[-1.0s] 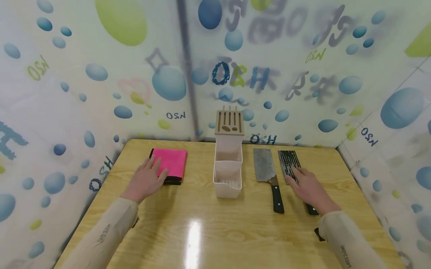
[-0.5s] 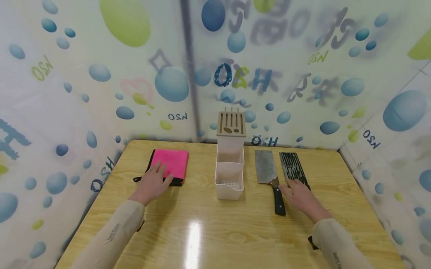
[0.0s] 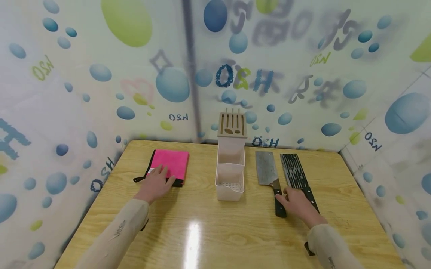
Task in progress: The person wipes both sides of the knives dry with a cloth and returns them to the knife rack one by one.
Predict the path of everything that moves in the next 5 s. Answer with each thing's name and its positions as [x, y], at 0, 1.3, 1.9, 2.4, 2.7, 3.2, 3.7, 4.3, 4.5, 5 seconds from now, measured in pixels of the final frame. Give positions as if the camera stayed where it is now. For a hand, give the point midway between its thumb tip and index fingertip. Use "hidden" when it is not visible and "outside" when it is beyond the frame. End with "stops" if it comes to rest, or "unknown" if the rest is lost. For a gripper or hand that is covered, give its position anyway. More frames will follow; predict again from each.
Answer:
pink cloth with black trim: [170, 166] [170, 166] [169, 166] [170, 168] [171, 170] [171, 170] [172, 171] [173, 172] [172, 170] [179, 158]
silver cleaver with black handle: [269, 176] [269, 176] [269, 175] [270, 177] [270, 176] [268, 172] [270, 170] [270, 162] [270, 161] [270, 154]
left hand: [167, 172] [172, 178] [173, 177] [174, 178] [174, 179] [174, 180] [174, 181] [174, 180] [173, 178] [172, 165]
right hand: [277, 196] [274, 202] [275, 202] [276, 202] [277, 203] [275, 194] [281, 186] [283, 181] [284, 180] [282, 174]

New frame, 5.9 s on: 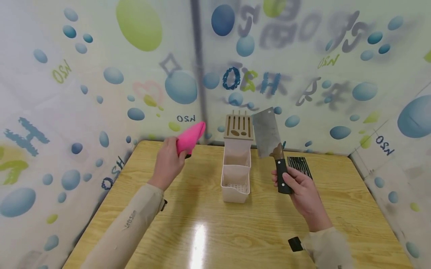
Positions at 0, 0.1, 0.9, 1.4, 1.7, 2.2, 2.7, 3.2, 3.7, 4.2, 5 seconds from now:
pink cloth with black trim: [189, 139] [190, 137] [199, 124] [205, 123] [210, 123] [206, 126] [205, 120] [203, 122] [198, 118] [199, 121] [202, 132]
silver cleaver with black handle: [270, 143] [267, 142] [244, 138] [233, 144] [231, 147] [227, 148] [224, 148] [227, 147] [225, 147] [225, 144] [228, 140]
left hand: [179, 146] [180, 145] [189, 129] [198, 127] [201, 126] [208, 129] [206, 123] [204, 129] [199, 124] [200, 127] [206, 138]
right hand: [276, 170] [273, 169] [251, 165] [241, 172] [240, 173] [236, 177] [235, 179] [237, 174] [236, 174] [234, 172] [236, 168]

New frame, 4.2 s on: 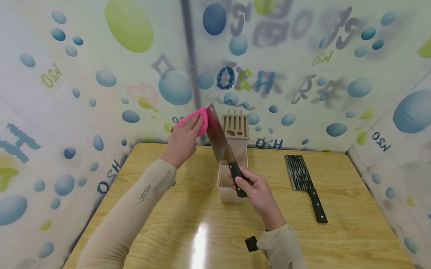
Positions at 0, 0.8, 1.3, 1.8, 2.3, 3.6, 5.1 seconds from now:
pink cloth with black trim: [193, 122] [197, 132] [199, 138] [202, 144] [204, 147] [207, 135] [196, 121]
silver cleaver with black handle: [220, 144] [223, 141] [225, 139] [226, 137] [228, 136] [224, 141] [220, 142]
left hand: [195, 128] [201, 139] [205, 144] [208, 150] [211, 153] [213, 140] [200, 127]
right hand: [230, 172] [231, 169] [232, 168] [233, 166] [235, 164] [231, 167] [230, 169]

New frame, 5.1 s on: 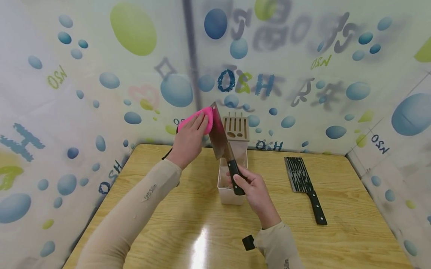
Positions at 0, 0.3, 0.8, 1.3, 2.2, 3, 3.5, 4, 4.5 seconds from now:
pink cloth with black trim: [197, 122] [199, 125] [203, 130] [209, 135] [214, 143] [209, 146] [203, 141] [195, 131] [190, 126]
silver cleaver with black handle: [220, 143] [222, 141] [224, 140] [226, 139] [229, 138] [230, 137] [227, 138] [222, 141] [220, 144]
left hand: [201, 128] [202, 131] [209, 136] [216, 141] [221, 148] [216, 151] [211, 146] [202, 138] [196, 131]
right hand: [230, 170] [231, 169] [232, 168] [233, 167] [237, 165] [238, 165] [235, 167] [232, 170] [231, 172]

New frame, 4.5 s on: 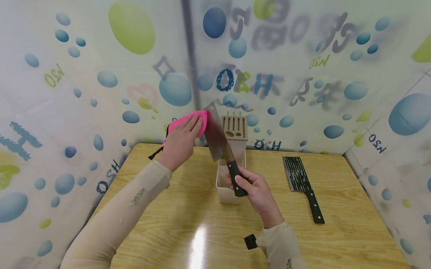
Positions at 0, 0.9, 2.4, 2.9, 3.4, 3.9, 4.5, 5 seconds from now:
pink cloth with black trim: [189, 125] [187, 122] [194, 124] [200, 131] [206, 136] [211, 141] [215, 144] [217, 148]
silver cleaver with black handle: [218, 143] [217, 144] [216, 146] [219, 145] [223, 143] [225, 141] [228, 140] [230, 137]
left hand: [194, 131] [192, 127] [200, 130] [206, 137] [214, 142] [217, 146] [221, 151] [223, 155]
right hand: [229, 171] [228, 172] [226, 173] [228, 171] [231, 169] [231, 168] [234, 166] [237, 164]

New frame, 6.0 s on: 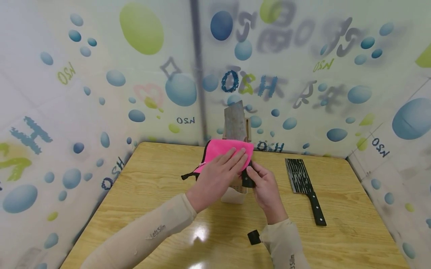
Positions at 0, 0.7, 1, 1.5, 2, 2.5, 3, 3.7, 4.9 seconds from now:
pink cloth with black trim: [227, 155] [223, 148] [221, 145] [221, 146] [221, 147] [224, 153] [228, 153] [220, 144] [220, 148]
silver cleaver with black handle: [236, 136] [233, 137] [232, 137] [232, 136] [233, 135] [236, 133] [237, 133] [232, 135] [239, 152]
left hand: [236, 164] [231, 153] [229, 148] unknown

